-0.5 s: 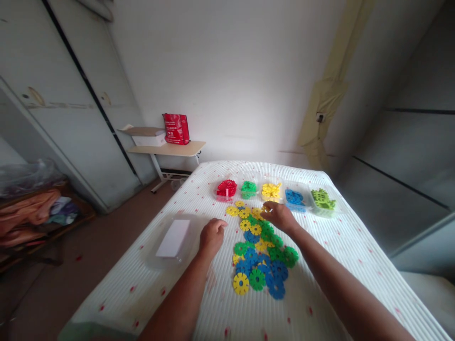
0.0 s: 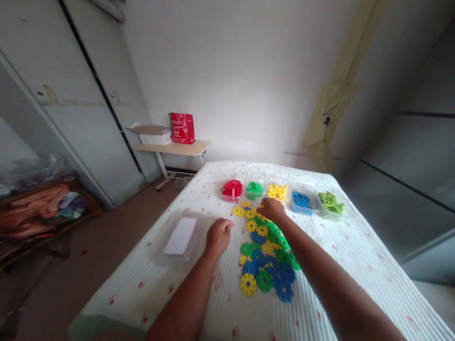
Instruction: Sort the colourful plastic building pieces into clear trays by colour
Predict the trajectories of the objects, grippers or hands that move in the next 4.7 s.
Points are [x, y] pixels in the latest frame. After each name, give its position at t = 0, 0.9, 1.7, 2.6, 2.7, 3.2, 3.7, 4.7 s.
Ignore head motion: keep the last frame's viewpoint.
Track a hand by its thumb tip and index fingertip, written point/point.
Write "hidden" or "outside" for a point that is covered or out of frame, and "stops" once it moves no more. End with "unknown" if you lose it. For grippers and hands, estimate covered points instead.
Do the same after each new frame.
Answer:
left hand: [225, 228]/[233, 227] [226, 227]/[233, 227] [226, 227]/[234, 226] [278, 226]/[273, 220] [277, 225]/[273, 218] [273, 227]/[268, 217] [275, 227]/[274, 219] [276, 240]/[284, 232]
right hand: [260, 209]/[262, 205] [267, 217]/[267, 212] [302, 221]/[302, 226] [307, 225]/[305, 228] stops

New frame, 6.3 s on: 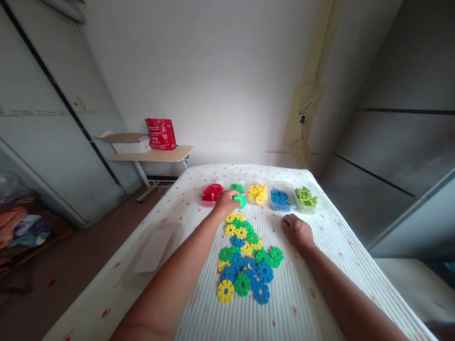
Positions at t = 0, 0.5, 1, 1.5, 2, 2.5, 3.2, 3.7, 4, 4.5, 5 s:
green plastic flower discs: [240, 201] [238, 191] hidden hidden hidden hidden hidden hidden hidden hidden hidden
green plastic flower discs: [276, 256] [276, 256] [276, 256] [274, 241] [270, 242] [266, 244] [264, 256] [263, 253] [254, 243] [236, 189] hidden
left hand: [240, 205]/[242, 199] [232, 190]/[235, 186] [278, 252]/[277, 247] [277, 251]/[277, 239] [275, 262]/[277, 257] [266, 252]/[271, 242] [258, 261]/[263, 257] [260, 262]/[265, 253] [252, 251]/[257, 240] [232, 185]/[231, 173] [217, 229]/[224, 222]

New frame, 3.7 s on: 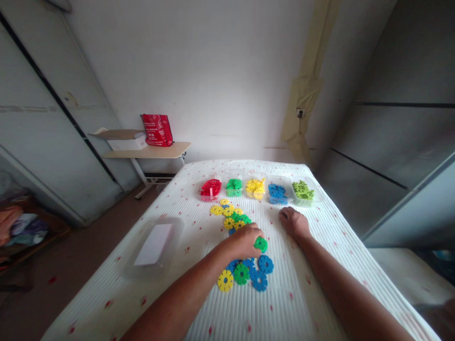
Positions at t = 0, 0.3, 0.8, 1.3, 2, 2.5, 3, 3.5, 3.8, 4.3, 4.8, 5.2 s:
green plastic flower discs: [260, 244] [252, 235] [234, 184] hidden hidden hidden hidden hidden hidden hidden hidden hidden
blue plastic flower discs: hidden [259, 247] [259, 247] [259, 247] [259, 247] [260, 244] [263, 252] [266, 262] [265, 263] [265, 276] [260, 281] [282, 200]
left hand: [258, 252]/[263, 244] [250, 242]/[255, 232] [230, 179]/[229, 167] [215, 222]/[222, 216] [206, 227]/[214, 225] stops
right hand: [282, 215]/[281, 217] [282, 215]/[280, 217] [282, 215]/[281, 218] [282, 215]/[280, 218] [280, 216]/[279, 219] [255, 250]/[260, 241] [259, 240]/[258, 239] [270, 273]/[260, 261] [267, 270]/[262, 264] [271, 286]/[262, 277] [264, 290]/[258, 279] [281, 205]/[281, 200]

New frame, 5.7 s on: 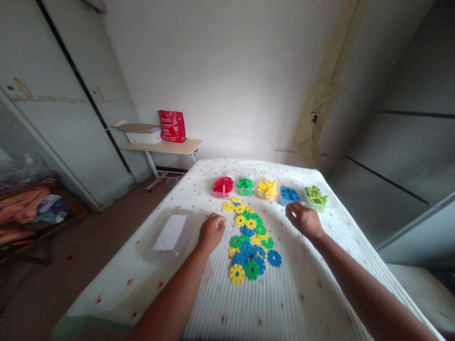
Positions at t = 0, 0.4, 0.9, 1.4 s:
left hand: [220, 223]/[226, 223] [231, 231]/[236, 231] [247, 258]/[251, 245] [248, 255]/[245, 241]
right hand: [288, 209]/[289, 213] [287, 220]/[287, 225] stops

